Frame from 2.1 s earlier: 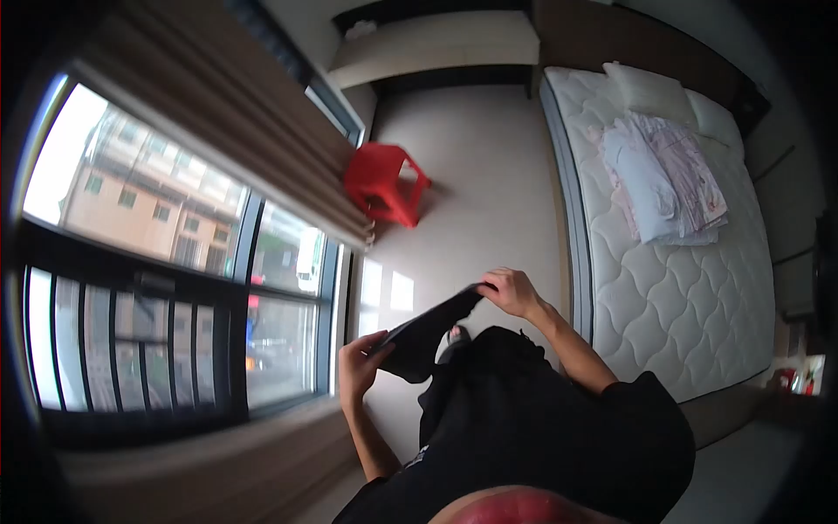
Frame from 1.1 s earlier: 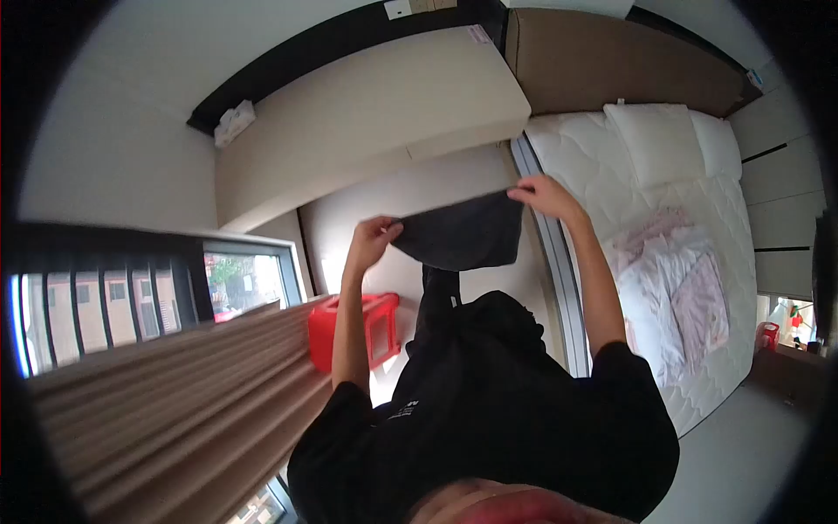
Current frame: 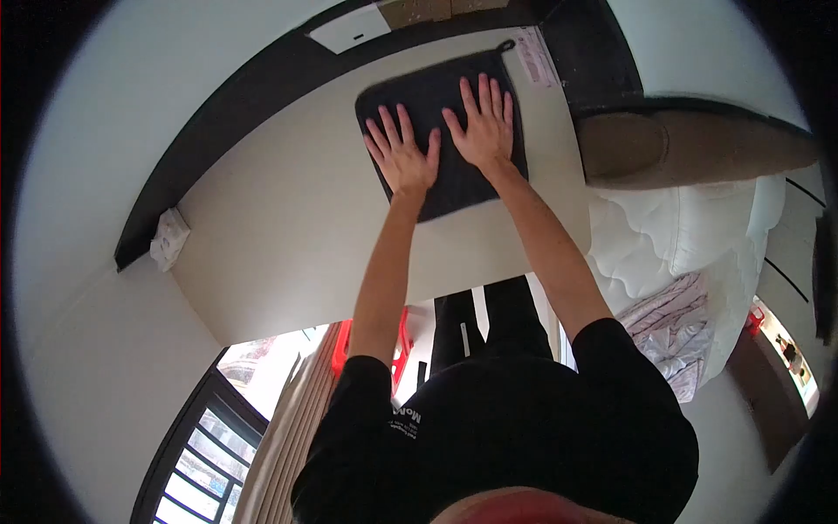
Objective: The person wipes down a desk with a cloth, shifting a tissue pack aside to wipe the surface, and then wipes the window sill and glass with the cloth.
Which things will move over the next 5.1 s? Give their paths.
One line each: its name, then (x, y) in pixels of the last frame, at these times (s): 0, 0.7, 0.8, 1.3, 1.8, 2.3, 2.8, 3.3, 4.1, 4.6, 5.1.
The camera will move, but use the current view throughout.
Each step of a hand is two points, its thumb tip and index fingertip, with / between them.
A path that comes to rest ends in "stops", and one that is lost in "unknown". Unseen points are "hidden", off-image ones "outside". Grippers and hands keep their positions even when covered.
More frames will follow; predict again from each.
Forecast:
dark gray cloth: (441, 131) (471, 166) (487, 206) (513, 144) (512, 220) (416, 121) (413, 121) (416, 132) (419, 149) (387, 128) (380, 118)
left hand: (438, 132)/(398, 104) (462, 171)/(429, 140) (482, 215)/(453, 183) (516, 133)/(485, 98) (505, 226)/(481, 195) (410, 121)/(368, 96) (406, 121)/(367, 96) unknown
right hand: (446, 112)/(464, 79) (478, 163)/(497, 131) (497, 208)/(517, 179) (523, 124)/(547, 98) (522, 225)/(541, 197) (421, 104)/(434, 69) (422, 113)/(437, 82) unknown

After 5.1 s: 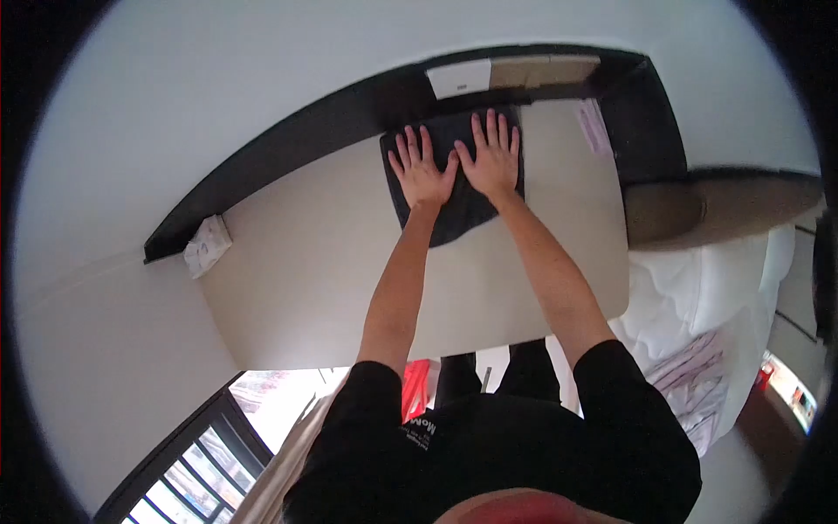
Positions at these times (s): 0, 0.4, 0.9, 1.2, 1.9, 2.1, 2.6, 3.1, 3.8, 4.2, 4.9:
dark gray cloth: (454, 170) (442, 308) (391, 221) (377, 193) (360, 325) (331, 289) (291, 227) (303, 331) (263, 233) (261, 240) (242, 314)
left hand: (455, 155)/(421, 128) (444, 311)/(417, 285) (391, 220)/(360, 192) (377, 178)/(348, 154) (362, 331)/(336, 308) (333, 292)/(306, 269) unknown
right hand: (459, 146)/(478, 115) (452, 305)/(468, 279) (393, 206)/(408, 172) (380, 166)/(396, 135) (364, 323)/(373, 300) (333, 283)/(342, 255) (288, 204)/(298, 173) (304, 316)/(309, 293) (261, 220)/(270, 195) (256, 228)/(262, 202) (242, 307)/(237, 288)

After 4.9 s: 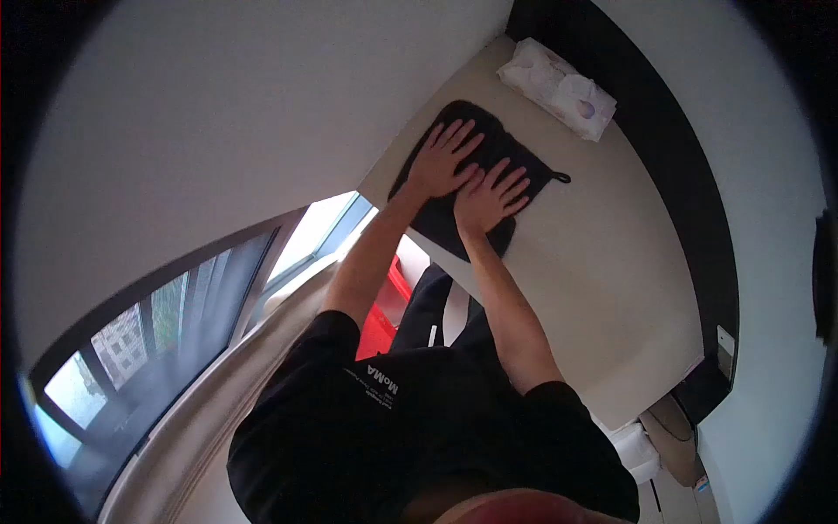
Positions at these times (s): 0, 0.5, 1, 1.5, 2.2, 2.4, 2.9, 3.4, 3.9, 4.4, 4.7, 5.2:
dark gray cloth: (469, 177) (474, 134) (545, 245) (600, 202) (598, 189) (585, 174) (549, 135) (516, 113) (515, 180) (557, 272) (566, 281) (556, 277)
white tissue pack: (558, 89) (558, 89) (558, 89) (558, 89) (494, 130) (437, 189) (425, 230) (422, 233) (427, 234) (531, 82) (541, 92) (536, 93)
left hand: (474, 164)/(479, 134) (480, 125)/(486, 98) (548, 235)/(553, 196) (605, 189)/(613, 155) (481, 152)/(495, 101) (433, 215)/(424, 162) (431, 263)/(402, 205) (430, 267)/(394, 213) (426, 261)/(409, 207) (525, 101)/(558, 70) (546, 153)/(568, 120) (568, 240)/(563, 222)
right hand: (478, 173)/(505, 159) (486, 129)/(515, 121) (557, 240)/(591, 237) (612, 194)/(638, 198) (568, 184)/(577, 142) unknown

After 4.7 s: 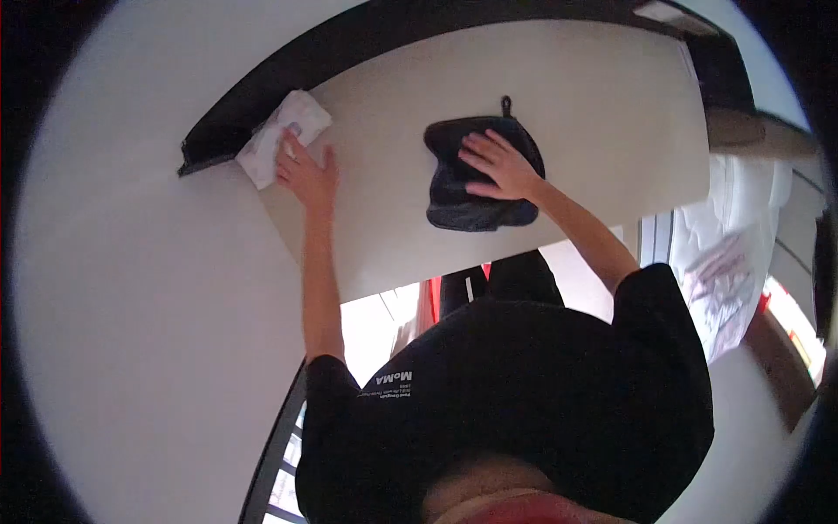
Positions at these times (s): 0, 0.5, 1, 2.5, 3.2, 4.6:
dark gray cloth: (482, 173) (479, 178) (490, 149) (504, 207) (498, 187) (491, 172)
left hand: (340, 150)/(305, 127) (444, 149)/(427, 145) (431, 123)/(407, 109) (453, 205)/(450, 182) (485, 178)/(462, 152) (477, 157)/(446, 131)
right hand: (475, 188)/(463, 158) (514, 162)/(520, 142) (538, 106)/(545, 90) (545, 177)/(541, 163) (519, 149)/(524, 127) (490, 156)/(492, 121)

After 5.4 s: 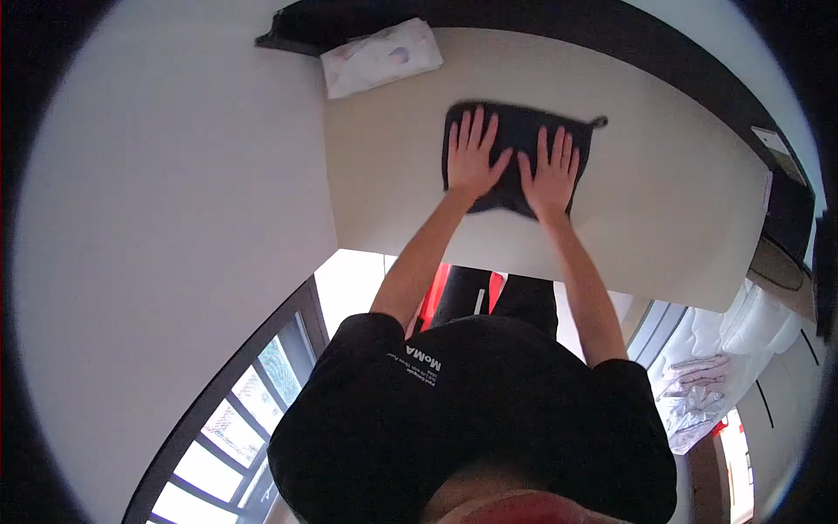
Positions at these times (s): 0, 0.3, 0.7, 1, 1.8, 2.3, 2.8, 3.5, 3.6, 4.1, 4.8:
dark gray cloth: (515, 160) (452, 226) (391, 146) (410, 170) (530, 138) (540, 96) (584, 251) (645, 124) (646, 117) (656, 191) (710, 214)
left hand: (509, 152)/(493, 115) (450, 223)/(431, 190) (384, 133)/(366, 102) (400, 162)/(374, 134) unknown
right hand: (522, 155)/(544, 128) (459, 222)/(477, 195) (386, 136)/(402, 104) (406, 166)/(418, 134) (539, 123)/(567, 95) (550, 72)/(574, 47) (582, 237)/(605, 212) (639, 117)/(660, 97) (641, 107)/(660, 87) (651, 176)/(672, 156) (701, 195)/(720, 178)

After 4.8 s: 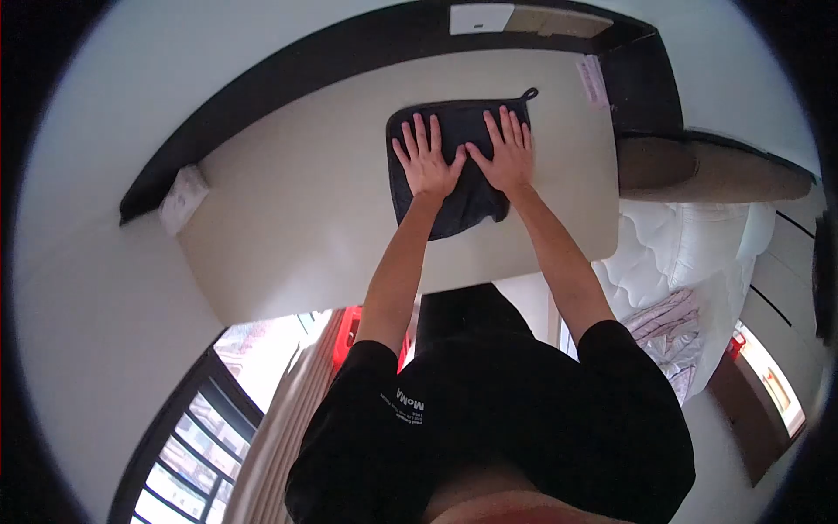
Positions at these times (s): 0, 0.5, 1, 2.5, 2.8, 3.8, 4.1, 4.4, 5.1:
dark gray cloth: (458, 165) (467, 107) (563, 240) (589, 294) stops
left hand: (465, 148)/(433, 116) (468, 91)/(437, 64) (549, 229)/(526, 200) unknown
right hand: (470, 146)/(488, 110) (474, 85)/(495, 55) (557, 227)/(575, 197) (597, 284)/(606, 268) (595, 289)/(602, 276) (585, 294)/(586, 288) (577, 298)/(577, 292) (582, 297)/(582, 294) outside

